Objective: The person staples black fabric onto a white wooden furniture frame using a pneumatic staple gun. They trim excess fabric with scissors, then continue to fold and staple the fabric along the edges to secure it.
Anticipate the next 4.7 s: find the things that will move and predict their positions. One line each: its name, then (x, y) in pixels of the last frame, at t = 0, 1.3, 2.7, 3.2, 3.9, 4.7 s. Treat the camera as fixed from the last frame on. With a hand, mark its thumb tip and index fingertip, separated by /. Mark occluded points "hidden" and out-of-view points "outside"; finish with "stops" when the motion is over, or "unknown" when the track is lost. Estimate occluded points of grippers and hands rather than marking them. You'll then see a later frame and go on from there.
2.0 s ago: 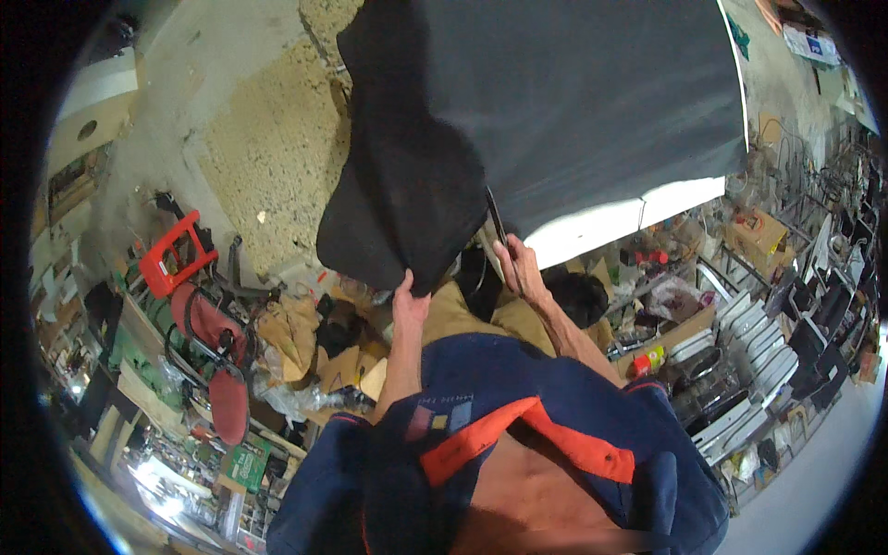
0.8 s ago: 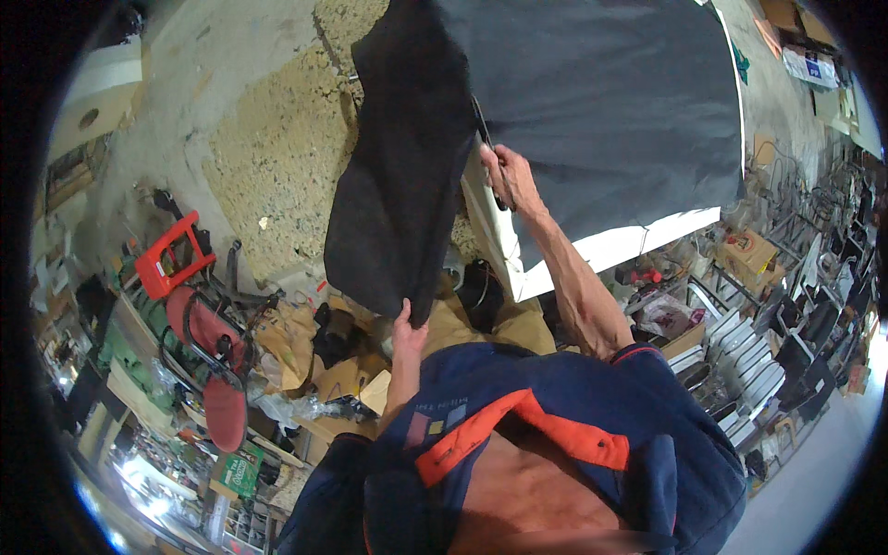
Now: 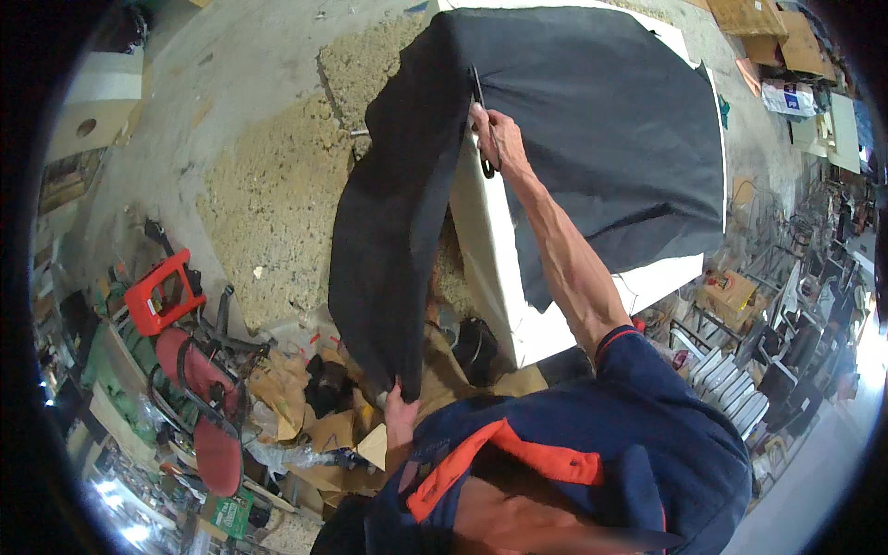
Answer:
large black fabric sheet: (604, 139) (604, 139) (604, 139) (583, 137) (607, 129) (583, 170)
black fabric strip: (391, 215) (528, 355) hidden hidden hidden hidden
scissors: (481, 114) (604, 348) hidden hidden hidden hidden
left hand: (400, 382)/(401, 373) (465, 344)/(475, 308) (484, 159)/(468, 138) (464, 40)/(460, 7) (444, 15)/outside outside
right hand: (474, 104)/(477, 127) (577, 372)/(593, 349) (588, 362)/(588, 359) (548, 231)/(549, 258) (572, 225)/(561, 236) (548, 295)/(542, 293)

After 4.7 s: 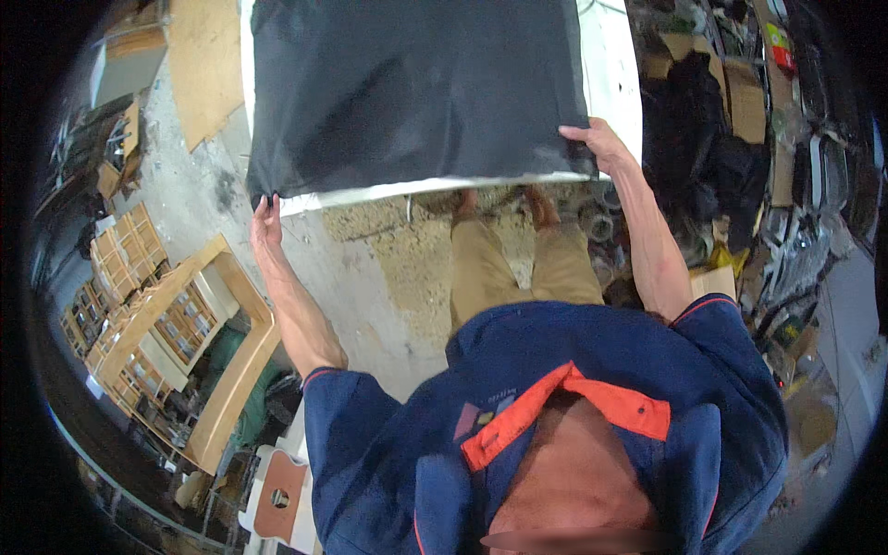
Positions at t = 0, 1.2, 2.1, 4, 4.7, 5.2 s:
large black fabric sheet: (416, 76) (415, 24) (415, 92) (423, 114) (435, 33) (436, 31)
left hand: (263, 198)/(261, 196) (304, 199)/(281, 193) (411, 198)/(409, 182) (416, 191)/(423, 170) (428, 213)/(434, 167) (418, 219)/(420, 173)
right hand: (562, 127)/(566, 121) (590, 155)/(604, 151) (489, 161)/(489, 150) (482, 185)/(477, 168) (456, 200)/(460, 176) (455, 201)/(459, 176)

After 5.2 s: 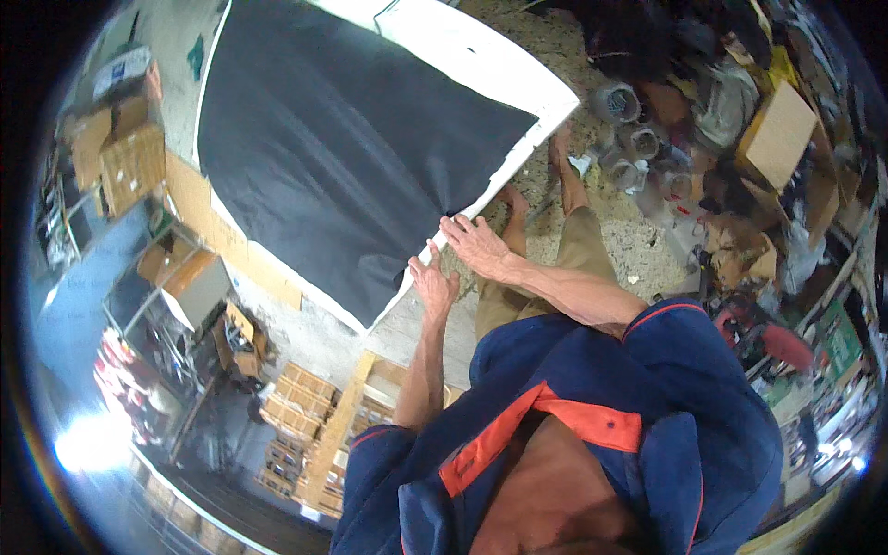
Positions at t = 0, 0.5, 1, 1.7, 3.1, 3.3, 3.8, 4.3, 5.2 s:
large black fabric sheet: (340, 146) (338, 148) (334, 180) (346, 153) (403, 215) (406, 216) (407, 218) (385, 207) (365, 189)
yellow pneumatic staple gun: hidden hidden hidden (719, 112) (395, 294) (393, 295) (404, 283) (401, 265) (488, 93)
left hand: (454, 276)/(428, 244) (447, 290)/(421, 259) (449, 300)/(416, 277) (459, 278)/(428, 248) (476, 244)/(463, 233) (483, 241)/(462, 232) (472, 243)/(461, 233) (466, 251)/(440, 228) (464, 261)/(434, 234)
right hand: (461, 249)/(449, 229) (648, 128)/(645, 126) (696, 100)/(688, 101) (736, 108)/(731, 111) (440, 259)/(444, 256) (436, 258)/(440, 255) (446, 253)/(456, 254) (451, 229)/(460, 211) (532, 90)/(538, 59)

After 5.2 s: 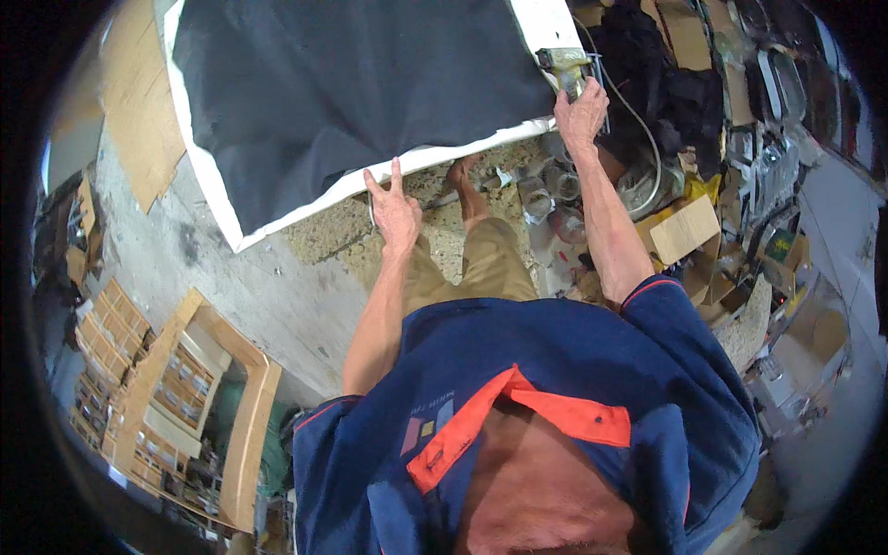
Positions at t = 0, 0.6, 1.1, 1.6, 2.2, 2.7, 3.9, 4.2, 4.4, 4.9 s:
large black fabric sheet: (354, 76) (349, 41) (361, 75) (391, 99) (385, 101) (385, 108) (388, 118) (395, 117) (388, 118) (385, 125)
yellow pneumatic staple gun: (569, 72) outside (568, 16) stops
left hand: (405, 202)/(393, 160) (416, 191)/(406, 178) (492, 159)/(487, 157) (492, 127)/(489, 135) (493, 113)/(490, 121) (511, 111)/(505, 118) (510, 116)/(505, 132) (510, 117)/(509, 129) (512, 119)/(512, 131) (523, 120)/(513, 130)
right hand: (562, 93)/(587, 78) (556, 29)/(565, 17) (527, 85)/(539, 77) (562, 101)/(561, 99) (544, 99)/(553, 94) (532, 100)/(536, 108) (537, 117)/(545, 118) (539, 95)/(542, 97) (541, 94)/(546, 96) (543, 112)/(550, 115)

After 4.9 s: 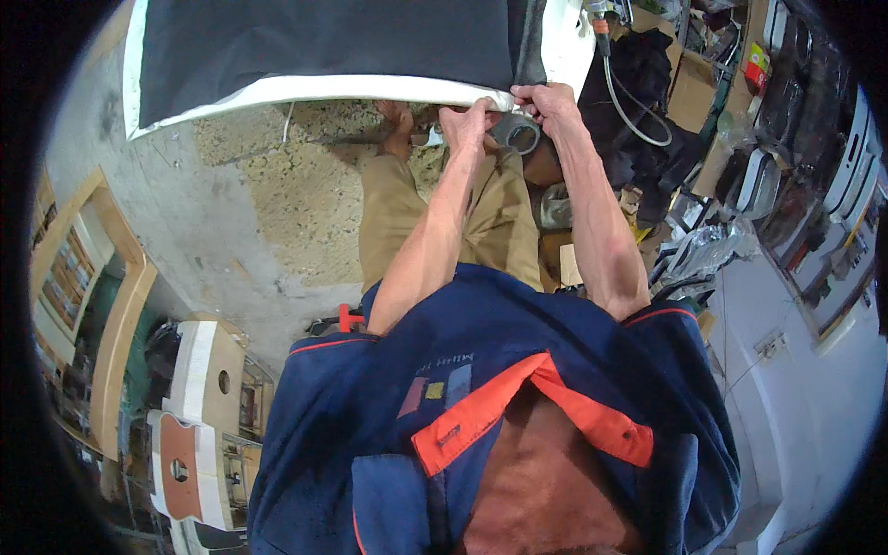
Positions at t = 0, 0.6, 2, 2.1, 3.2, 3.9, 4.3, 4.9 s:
large black fabric sheet: (333, 35) outside outside outside outside outside outside outside
yellow pneumatic staple gun: (601, 11) outside (383, 35) (381, 33) (414, 41) (421, 47) (463, 50) (493, 61)
left hand: (487, 89)/(470, 94) (496, 87)/(465, 97) (513, 77)/(483, 93) (511, 77)/(482, 93) (508, 77)/(483, 94) stops
right hand: (513, 90)/(519, 96) (584, 3)/outside outside/(373, 23) outside/(371, 23) outside/(411, 22) (456, 4)/(420, 22) (491, 11)/(456, 28) (517, 25)/(486, 36)

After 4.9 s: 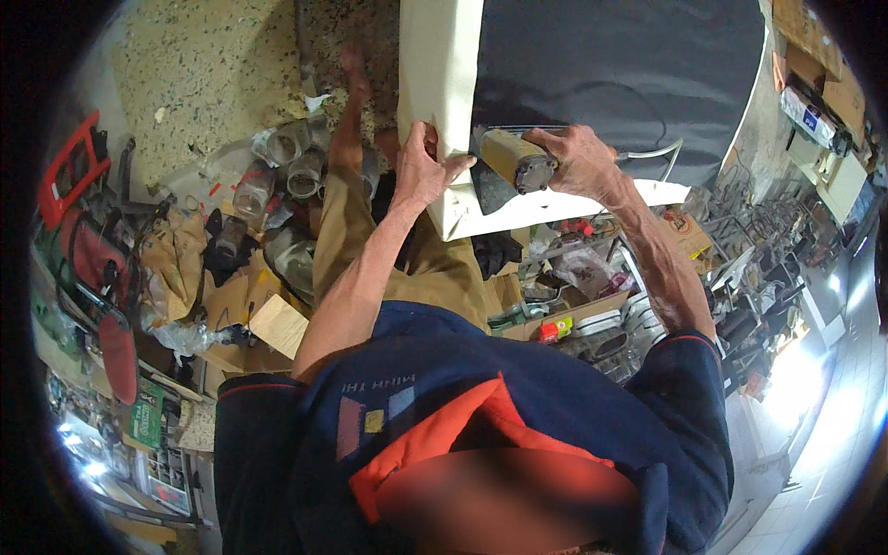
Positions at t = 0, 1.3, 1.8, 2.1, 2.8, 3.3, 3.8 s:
large black fabric sheet: (610, 69) (604, 109) (538, 91) (548, 35) (533, 17) (546, 20) (552, 30)
yellow pneumatic staple gun: (519, 160) (505, 184) (588, 233) (600, 216) hidden hidden hidden
left hand: (476, 161)/(440, 136) (463, 158)/(432, 137) (463, 167)/(444, 177) (448, 168)/(439, 172) (447, 173)/(440, 177) (449, 173)/(439, 176) (453, 179)/(443, 180)
right hand: (544, 165)/(526, 141) (538, 193)/(523, 161) (563, 241)/(595, 238) (579, 207)/(603, 224) (582, 187)/(583, 190) (463, 192)/(451, 200) (465, 198)/(455, 202)

